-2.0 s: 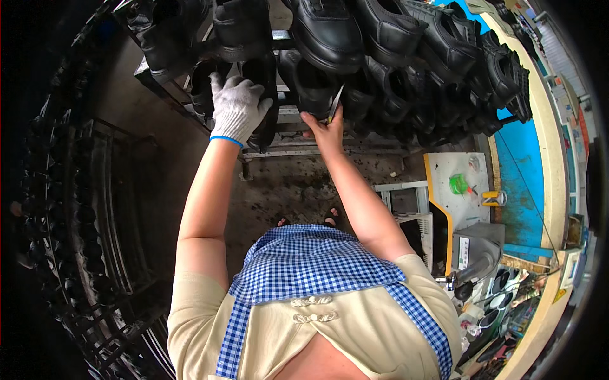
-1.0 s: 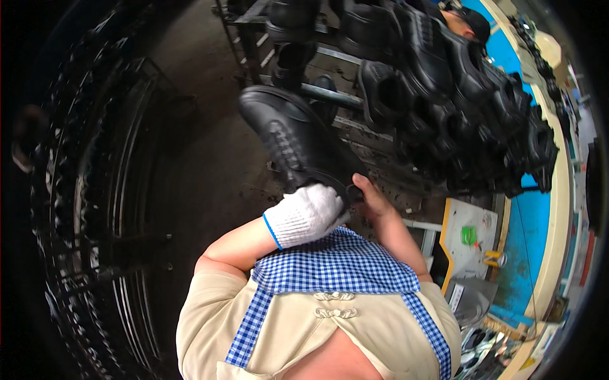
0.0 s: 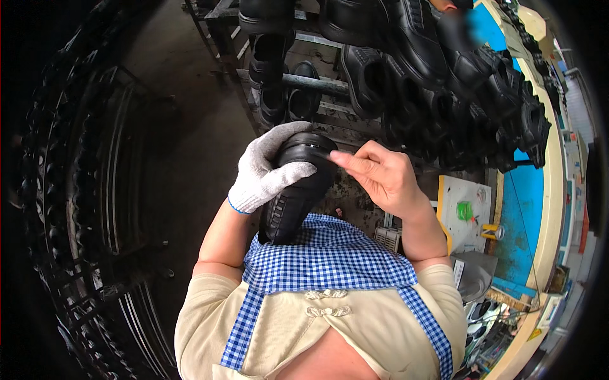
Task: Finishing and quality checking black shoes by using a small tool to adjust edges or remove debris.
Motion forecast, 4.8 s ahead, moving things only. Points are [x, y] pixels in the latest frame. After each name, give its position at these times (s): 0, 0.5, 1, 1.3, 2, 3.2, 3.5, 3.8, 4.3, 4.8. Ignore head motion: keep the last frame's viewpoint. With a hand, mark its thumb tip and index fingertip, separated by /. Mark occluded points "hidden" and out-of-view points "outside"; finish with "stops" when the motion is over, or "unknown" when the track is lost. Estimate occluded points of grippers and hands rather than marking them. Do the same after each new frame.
black leather shoe: [297, 188] [296, 191] [295, 192] [298, 180] [307, 150] [323, 68] stops
black leather shoe: [267, 59] [267, 59] [267, 59] [267, 59] [267, 59] [278, 151] [273, 161] [297, 165] [306, 171] [312, 170]
small yellow-handled knife: [326, 156] [330, 160] [331, 153] [344, 156] [353, 162] [317, 127] [323, 155] [340, 150] [356, 137] [367, 141]
right hand: [350, 172]/[336, 153] [357, 174]/[339, 157] [360, 170]/[341, 154] [367, 172]/[356, 155] [345, 178]/[346, 153] [306, 150]/[304, 124] [305, 167]/[307, 134] [322, 155]/[334, 128] [339, 150]/[345, 136] [350, 145]/[354, 136]

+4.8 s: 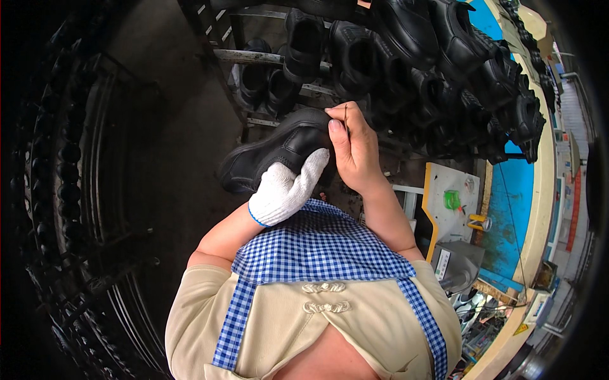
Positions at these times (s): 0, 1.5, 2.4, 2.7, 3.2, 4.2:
black leather shoe: [280, 152] [393, 174] [420, 178] [434, 178] [432, 177] [412, 162]
small yellow-handled knife: [345, 122] [427, 192] [443, 213] [440, 192] [460, 207] [411, 182]
left hand: [323, 158]/[326, 141] [373, 181]/[379, 168] [417, 170]/[404, 170] [431, 171]/[422, 171] [426, 171]/[419, 169] [395, 166]/[392, 166]
right hand: [326, 125]/[331, 116] [423, 190]/[417, 184] [443, 218]/[441, 217] [445, 203]/[442, 202] [460, 214]/[457, 217] [415, 177]/[417, 167]

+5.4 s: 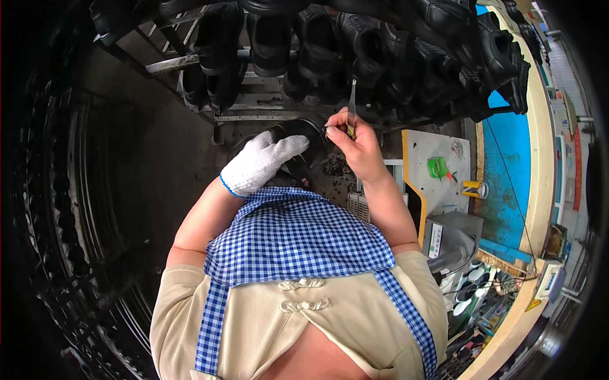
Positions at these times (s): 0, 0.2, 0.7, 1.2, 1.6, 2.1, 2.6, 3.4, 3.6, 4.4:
black leather shoe: [290, 141] [286, 133] [212, 126] [192, 125] [186, 125] [205, 130] [216, 125] [228, 129] [231, 130] [221, 133]
small yellow-handled knife: [352, 112] [349, 122] [264, 119] [244, 112] [228, 107] [247, 79] [259, 120] [265, 125] [268, 127] [247, 123]
left hand: [289, 158]/[297, 143] [289, 133]/[296, 129] [242, 123]/[240, 109] [228, 119]/[224, 105] [221, 116]/[222, 108] [238, 123]/[237, 109] [221, 131]/[228, 116] [219, 132]/[233, 119] [224, 135]/[237, 122] [215, 139]/[228, 126]
right hand: [326, 134]/[326, 131] [318, 126]/[322, 122] [285, 146]/[272, 125] unknown

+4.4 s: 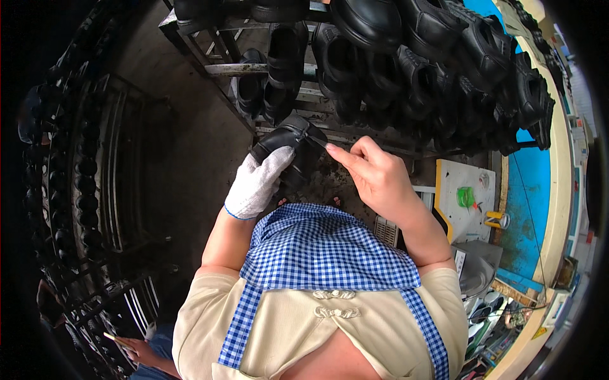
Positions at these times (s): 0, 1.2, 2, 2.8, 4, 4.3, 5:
black leather shoe: [293, 148] [296, 151] [289, 160] [336, 135] [278, 153] [267, 170] [277, 196]
small yellow-handled knife: [321, 142] [337, 152] [338, 135] [405, 108] [336, 137] [317, 146] [318, 175]
left hand: [288, 153]/[299, 142] [293, 156]/[304, 146] [303, 168]/[314, 155] [247, 136]/[249, 120] [257, 144]/[236, 118] [281, 152]/[269, 115] [315, 172]/[317, 135]
right hand: [350, 167]/[328, 148] [358, 173]/[348, 154] [352, 156]/[347, 135] [366, 155]/[382, 111] [342, 175]/[343, 154] [321, 142]/[313, 129] [339, 162]/[341, 155]

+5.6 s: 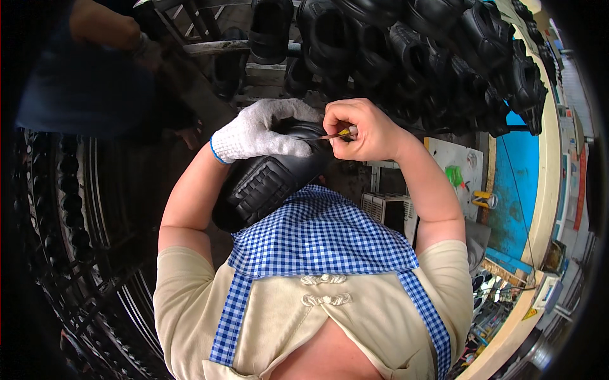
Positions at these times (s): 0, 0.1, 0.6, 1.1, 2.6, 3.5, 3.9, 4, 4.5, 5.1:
black leather shoe: [271, 176] [273, 176] [283, 177] [284, 173] [285, 179] [292, 157] [293, 163] [298, 165] [282, 165] [254, 96]
small yellow-handled knife: [335, 135] [339, 134] [336, 130] [332, 143] [336, 144] [333, 132] [330, 132] [330, 123] [324, 135] [292, 93]
left hand: [309, 156]/[316, 121] [309, 156]/[318, 122] [312, 160]/[322, 131] [307, 152]/[311, 125] [310, 168]/[320, 141] [294, 139]/[290, 103] [302, 148]/[296, 111] [303, 151]/[298, 112] [301, 155]/[295, 115] [205, 68]/[214, 59]
right hand: [336, 142]/[339, 134] [336, 142]/[340, 136] [334, 149]/[335, 143] [336, 144]/[329, 135] [334, 155]/[334, 148] [360, 151]/[348, 135] [366, 151]/[347, 135] [365, 144]/[348, 128] [356, 148]/[343, 131] [277, 167]/[289, 110]

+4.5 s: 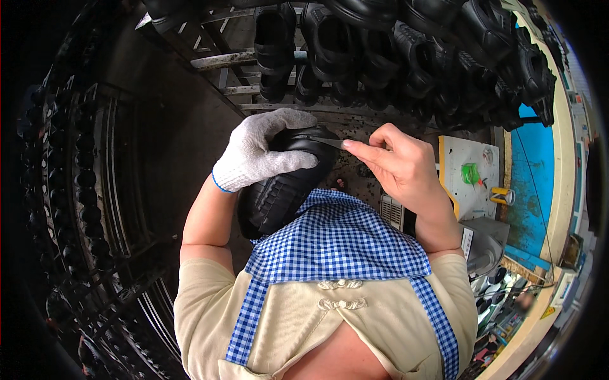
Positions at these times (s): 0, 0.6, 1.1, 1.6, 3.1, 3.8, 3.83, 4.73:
black leather shoe: [283, 183] [257, 109] [282, 29] stops
black leather shoe: hidden hidden hidden hidden [475, 104] [413, 163] [410, 162] [371, 218]
small yellow-handled knife: [334, 142] [301, 100] [286, 82] [382, 190] [472, 130] [416, 231] [418, 233] [408, 223]
left hand: [311, 165]/[304, 124] [212, 81]/[221, 71] [254, 92]/[254, 82] [322, 119]/[315, 117] [368, 183]/[364, 178] [405, 119]/[395, 113] [406, 119]/[395, 108] [409, 218]/[414, 181]
right hand: [368, 154]/[353, 138] [291, 176]/[299, 118] [277, 96]/[291, 76] [372, 191]/[362, 199] [468, 131]/[473, 133] [415, 226]/[422, 226] [412, 230]/[417, 228] [429, 213]/[439, 209]

